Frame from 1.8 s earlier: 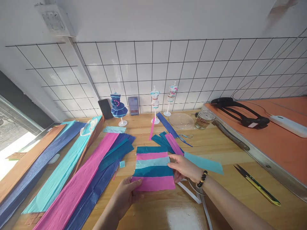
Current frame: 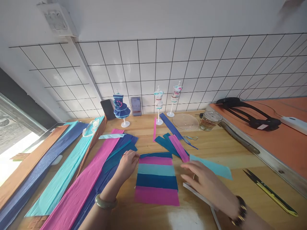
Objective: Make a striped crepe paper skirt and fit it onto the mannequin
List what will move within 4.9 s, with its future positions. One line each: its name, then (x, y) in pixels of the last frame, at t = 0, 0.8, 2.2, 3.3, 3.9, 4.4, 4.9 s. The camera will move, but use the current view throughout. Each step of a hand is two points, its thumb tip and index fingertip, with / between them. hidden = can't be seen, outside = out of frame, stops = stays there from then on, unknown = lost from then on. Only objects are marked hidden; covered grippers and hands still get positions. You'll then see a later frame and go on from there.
striped crepe paper panel: (156, 177) (156, 182) (149, 161) stops
light blue crepe paper strip: (212, 167) (212, 167) (212, 167) (191, 178) (154, 195) (154, 190) (152, 189)
left hand: (136, 159)/(140, 159) (134, 163)/(143, 154) (122, 161)/(126, 161) (154, 182)/(147, 153) (139, 186)/(138, 174) (138, 185)/(135, 172) (138, 181)/(131, 170)
right hand: (184, 175)/(180, 169) (163, 168)/(158, 170) (157, 146)/(152, 142) (200, 183)/(198, 187) (171, 191)/(166, 186) (172, 182)/(167, 179) (172, 182)/(166, 181)

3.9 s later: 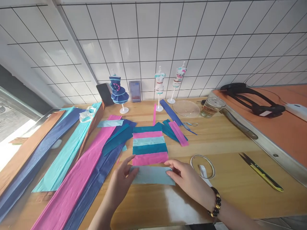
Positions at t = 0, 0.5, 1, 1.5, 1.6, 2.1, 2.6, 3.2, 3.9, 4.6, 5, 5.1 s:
light blue crepe paper strip: (153, 175) (153, 171) (151, 170) (151, 170) (151, 170) (148, 175) (132, 177) stops
left hand: (138, 167)/(137, 157) (137, 166)/(134, 155) (138, 163)/(131, 153) (137, 164)/(132, 156) (138, 164)/(132, 155) (132, 168)/(127, 159) (116, 164)/(110, 160) (176, 173)/(172, 171) (176, 171)/(174, 169) (174, 170)/(173, 167) (171, 171)/(173, 167) (170, 171)/(173, 166)
right hand: (169, 171)/(165, 167) (170, 164)/(166, 161) (170, 164)/(165, 163) (169, 163)/(166, 160) (170, 163)/(165, 160) (170, 168)/(164, 164) (193, 167)/(191, 170) (197, 191)/(198, 201) (197, 166)/(196, 171) (194, 167)/(194, 173) (191, 169)/(190, 177) (192, 169)/(191, 177)

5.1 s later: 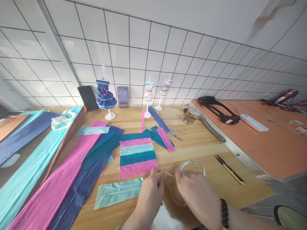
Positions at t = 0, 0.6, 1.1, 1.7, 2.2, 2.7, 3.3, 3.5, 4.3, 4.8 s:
light blue crepe paper strip: (119, 192) (119, 192) (119, 192) (119, 192) (119, 192) (119, 192) (119, 192) (126, 191) (88, 174) (80, 179)
thin roll of double-sided tape: (192, 170) (198, 169) (200, 174) (201, 171) (203, 170) (199, 172) (185, 177) (184, 176) (172, 183) (170, 181)
left hand: (160, 179)/(162, 174) (167, 175)/(160, 163) (167, 174)/(168, 176) (168, 175)/(169, 181) (167, 180)/(171, 188) (169, 186)/(167, 190) (145, 194)/(137, 210) (121, 190)/(121, 188) (78, 176)/(79, 169) (133, 198)/(136, 197)
right hand: (181, 174)/(180, 183) (195, 183)/(196, 196) (198, 190)/(198, 202) (197, 184)/(200, 196) (197, 179)/(202, 191) (193, 181)/(197, 190) (183, 193)/(186, 204) (183, 197)/(182, 204) (173, 203)/(170, 210) (170, 200)/(166, 206)

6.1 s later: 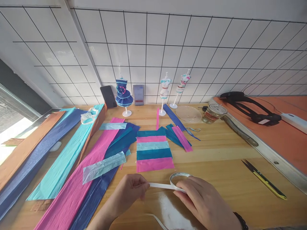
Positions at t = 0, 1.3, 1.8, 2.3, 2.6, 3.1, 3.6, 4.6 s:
thin roll of double-sided tape: (182, 181) (187, 168) (188, 163) stops
left hand: (149, 184)/(148, 194) (136, 172)/(133, 176) stops
right hand: (180, 190)/(177, 188) (183, 172)/(177, 175) (183, 171)/(175, 170) (184, 171)/(176, 168) (183, 169)/(176, 167) (183, 169)/(176, 168) (182, 169)/(177, 169) (185, 169)/(178, 170)

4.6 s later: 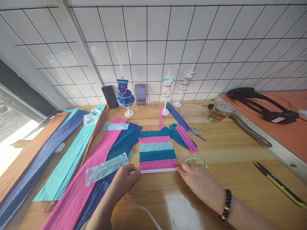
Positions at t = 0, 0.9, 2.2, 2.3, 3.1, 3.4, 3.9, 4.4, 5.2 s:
thin roll of double-sided tape: (195, 164) (194, 164) (197, 165) (197, 165) (198, 178) stops
left hand: (139, 173)/(135, 178) (135, 173)/(132, 176) (153, 184)/(153, 171) (151, 183)/(152, 172) (125, 172)/(127, 173) (123, 174)/(125, 169) (134, 185)/(136, 178) (134, 183)/(134, 177) (134, 173)/(137, 175)
right hand: (190, 172)/(183, 173) (189, 172)/(183, 173) (188, 174)/(184, 176) (188, 174)/(184, 176) (157, 190)/(152, 189) (150, 189)/(146, 189) (152, 188)/(146, 189) (152, 184)/(145, 183) (152, 176)/(155, 183)

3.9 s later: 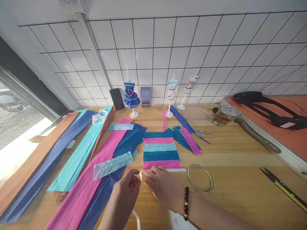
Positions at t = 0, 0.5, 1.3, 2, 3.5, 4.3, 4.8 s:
left hand: (138, 181)/(141, 175) (139, 179)/(139, 174) (139, 170)/(141, 173) (140, 171)/(142, 173) (141, 169)/(142, 172) (141, 168)/(137, 159) (139, 167)/(135, 166)
right hand: (155, 186)/(149, 186) (156, 181)/(149, 180) (155, 174)/(158, 182) (154, 175)/(157, 181) (171, 172)/(176, 178) (187, 174)/(196, 183) (188, 173)/(196, 182)

